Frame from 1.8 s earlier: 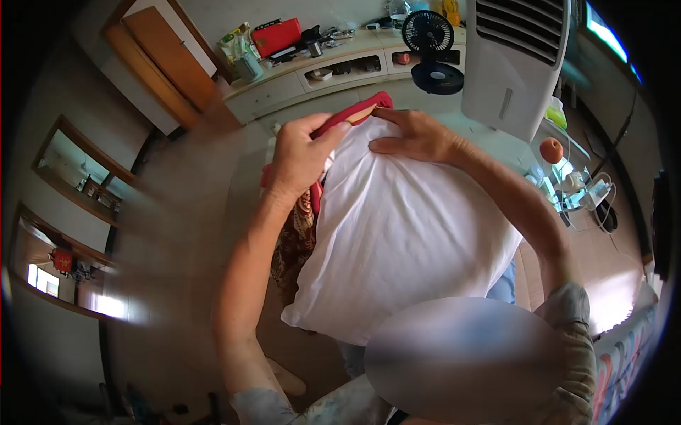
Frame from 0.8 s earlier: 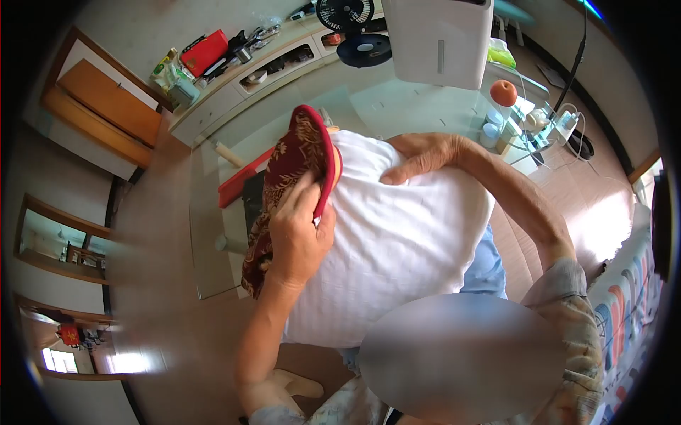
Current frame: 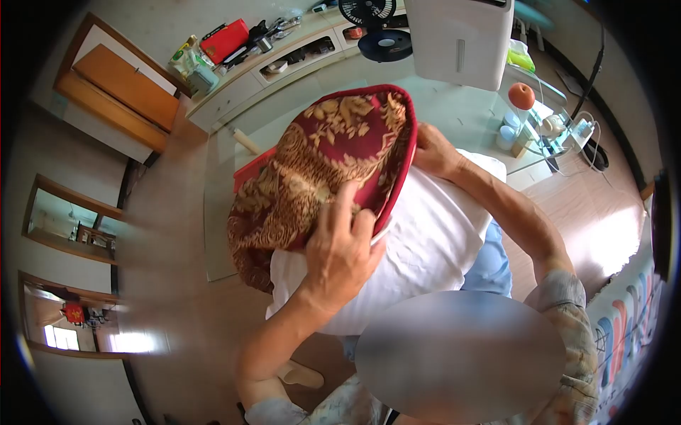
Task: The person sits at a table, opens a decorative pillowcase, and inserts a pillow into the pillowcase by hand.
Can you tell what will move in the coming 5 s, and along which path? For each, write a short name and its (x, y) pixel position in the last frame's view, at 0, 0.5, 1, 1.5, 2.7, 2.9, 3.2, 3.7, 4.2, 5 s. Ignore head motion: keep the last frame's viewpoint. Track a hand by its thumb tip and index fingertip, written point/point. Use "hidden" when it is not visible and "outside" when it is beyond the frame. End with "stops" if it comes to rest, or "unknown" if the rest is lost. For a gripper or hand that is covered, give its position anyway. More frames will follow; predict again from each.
white pillow: (404, 244) (398, 231) (413, 199) (411, 211) (406, 228) (416, 234) (414, 225) (414, 169) (400, 163) (407, 134)
red and gold patterned pillowcase: (319, 175) (326, 158) (346, 109) (347, 125) (330, 161) (330, 169) (313, 167) (301, 170) (295, 179) (278, 198)
left hand: (379, 236)/(369, 216) (336, 207)/(325, 193) (328, 136)/(318, 130) (331, 172)/(332, 160) (342, 210)/(331, 191) (342, 201)/(332, 186) (340, 183)/(335, 169) (337, 159)/(328, 151) (332, 157)/(325, 161) (340, 165)/(324, 144)
right hand: (390, 149)/(384, 137) (422, 122)/(411, 105) (430, 97)/(426, 90) (429, 110)/(429, 106) (460, 278)/(428, 208) (403, 352)/(363, 334) (371, 310)/(334, 289) (391, 231)/(354, 196) (366, 225)/(325, 201) (347, 143)/(322, 107)

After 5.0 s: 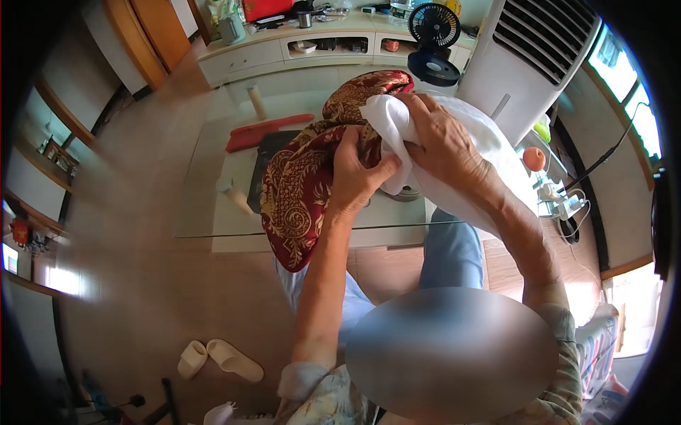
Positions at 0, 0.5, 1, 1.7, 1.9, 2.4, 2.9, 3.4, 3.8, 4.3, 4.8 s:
white pillow: (468, 154) (459, 145) (431, 139) (438, 141) (443, 142) (448, 142) (443, 143) (441, 144) (437, 143) (434, 143) (433, 134)
red and gold patterned pillowcase: (314, 165) (307, 167) (297, 163) (297, 167) (299, 166) (298, 163) (297, 161) stops
left hand: (398, 156)/(385, 130) (380, 136)/(366, 126) (356, 137)/(339, 131) (345, 151)/(319, 145) (348, 141)/(330, 146) (345, 127)/(339, 122) (352, 122)/(340, 116) (326, 146)/(327, 128) (335, 157)/(326, 161) (345, 171)/(335, 169) (353, 187)/(361, 174)
right hand: (407, 139)/(401, 96) (390, 103)/(389, 73) (389, 80)/(388, 55) (401, 71)/(402, 46) (396, 70)/(399, 45) (384, 97)/(386, 64) (363, 120)/(351, 90) (352, 154)/(345, 137) (353, 163)/(349, 152) (349, 156)/(341, 139) (342, 174)/(336, 146)

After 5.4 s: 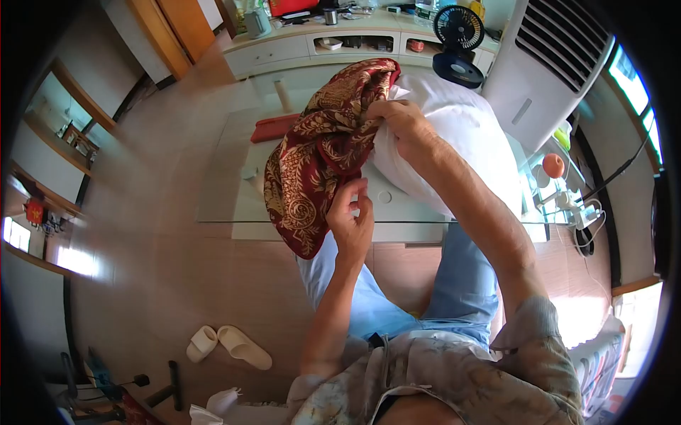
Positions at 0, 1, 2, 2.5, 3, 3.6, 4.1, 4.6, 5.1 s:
white pillow: (447, 143) (406, 213) (391, 231) (379, 216) (362, 203) (349, 205) (359, 199) (357, 192) (322, 178)
red and gold patterned pillowcase: (319, 149) outside (388, 97) (371, 116) (367, 111) (365, 112) (377, 109) (371, 110) (367, 109)
right hand: (366, 112)/(365, 113) (462, 26)/(430, 4) (441, 151)/(435, 137) (427, 143)/(429, 148) (429, 132)/(425, 138) (427, 136)/(414, 131) (432, 161)/(427, 144) (409, 153)/(412, 150) (402, 154)/(410, 155)

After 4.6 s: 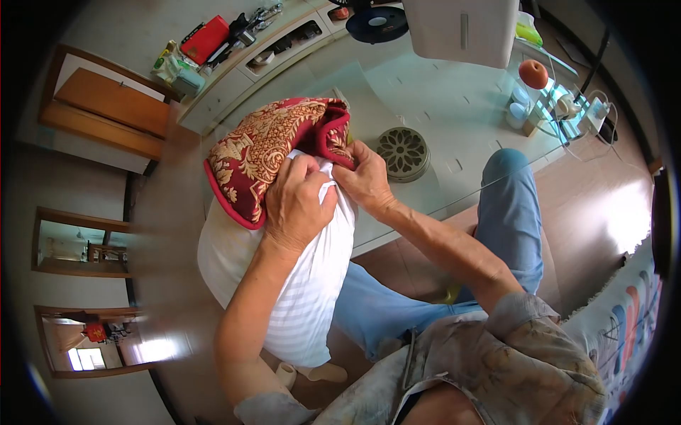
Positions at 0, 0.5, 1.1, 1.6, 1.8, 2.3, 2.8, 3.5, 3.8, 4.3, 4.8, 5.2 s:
white pillow: (287, 250) (257, 248) (228, 214) (216, 211) (214, 207) (235, 199) (242, 204) (236, 208) (231, 208) (229, 205) (236, 208) (240, 209)
red and gold patterned pillowcase: (271, 149) (269, 148) (283, 129) (293, 134) (302, 137) (380, 133) (403, 146) (386, 138) (366, 136) (385, 133) (391, 135) (380, 140)
left hand: (329, 191)/(322, 180) (331, 234)/(322, 181) (297, 221)/(307, 196) (337, 199)/(318, 194) (332, 208)/(316, 203) (337, 223)/(330, 227) (345, 233)/(334, 230) (353, 231)/(341, 224) (359, 230)/(340, 215) (285, 245)/(270, 231) (177, 305)/(168, 312) (299, 292)/(282, 268)
right hand: (336, 165)/(342, 156) (330, 170)/(341, 164) (313, 206)/(323, 195) (333, 244)/(323, 220) (366, 228)/(350, 209) (472, 126)/(456, 126) (390, 249)/(391, 248) (305, 207)/(324, 190) (282, 206)/(300, 187) (299, 193)/(309, 176) stops

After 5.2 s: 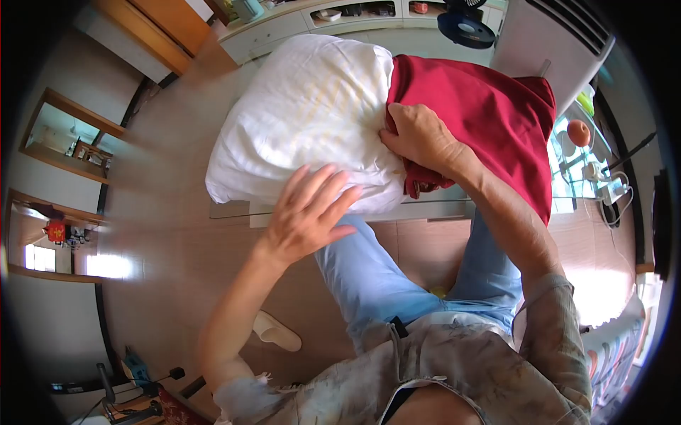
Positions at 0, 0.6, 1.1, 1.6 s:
red and gold patterned pillowcase: (479, 122) (481, 111) (453, 74) (461, 72)
left hand: (351, 227)/(354, 192) (376, 185)/(378, 159) (409, 133)/(389, 124) (412, 121)/(400, 102)
right hand: (384, 130)/(398, 124) (399, 147)/(409, 136) (423, 118)/(417, 100) (430, 121)/(422, 85)

